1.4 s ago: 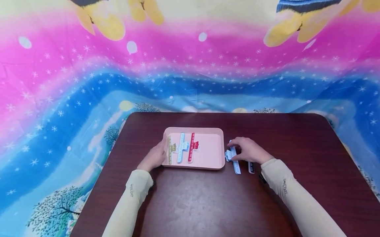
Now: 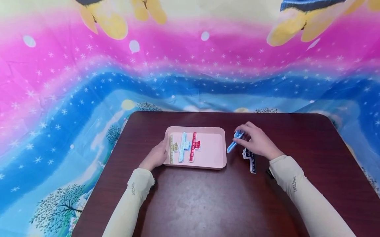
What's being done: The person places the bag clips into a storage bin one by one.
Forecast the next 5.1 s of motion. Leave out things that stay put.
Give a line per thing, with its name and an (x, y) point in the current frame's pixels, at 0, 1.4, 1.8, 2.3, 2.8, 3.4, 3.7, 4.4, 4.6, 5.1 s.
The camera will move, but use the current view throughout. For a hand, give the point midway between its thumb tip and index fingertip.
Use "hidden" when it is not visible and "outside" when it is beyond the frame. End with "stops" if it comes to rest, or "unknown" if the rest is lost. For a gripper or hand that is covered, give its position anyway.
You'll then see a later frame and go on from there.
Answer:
light blue bag clip: (235, 142) (240, 133) (238, 133) (234, 133) (225, 132) (211, 136) (207, 138) (200, 142) (202, 142) (205, 146)
right hand: (237, 138) (244, 128) (242, 130) (238, 131) (229, 132) (215, 135) (210, 138) (203, 142) (205, 142) (208, 145)

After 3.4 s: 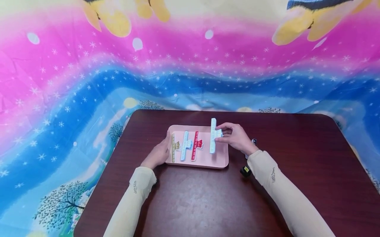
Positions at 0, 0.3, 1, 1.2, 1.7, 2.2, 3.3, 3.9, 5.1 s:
light blue bag clip: (214, 136) (209, 138) (203, 141) (205, 142) (207, 145) stops
black bag clip: (254, 143) (254, 143) (254, 143) (254, 143) (254, 143) (254, 143) (254, 143) (254, 143) (250, 155)
right hand: (217, 135) (212, 138) (205, 141) (207, 142) (210, 144) (209, 147) (221, 140) (241, 146) (249, 147)

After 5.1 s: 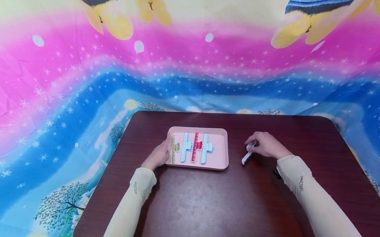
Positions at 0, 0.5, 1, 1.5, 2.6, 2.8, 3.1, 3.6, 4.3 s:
black bag clip: (248, 154) (247, 149) (248, 148) (253, 147) (256, 142) (256, 141) (255, 139) (256, 140) (259, 135)
right hand: (249, 148) (252, 146) (253, 144) (254, 142) (259, 138) (259, 137) (259, 135) (260, 134) (263, 135)

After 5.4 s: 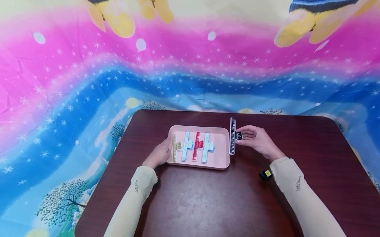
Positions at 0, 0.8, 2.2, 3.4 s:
black bag clip: (234, 136) (224, 139) (217, 150) (216, 150)
right hand: (239, 137) (228, 140) (225, 146) (229, 143)

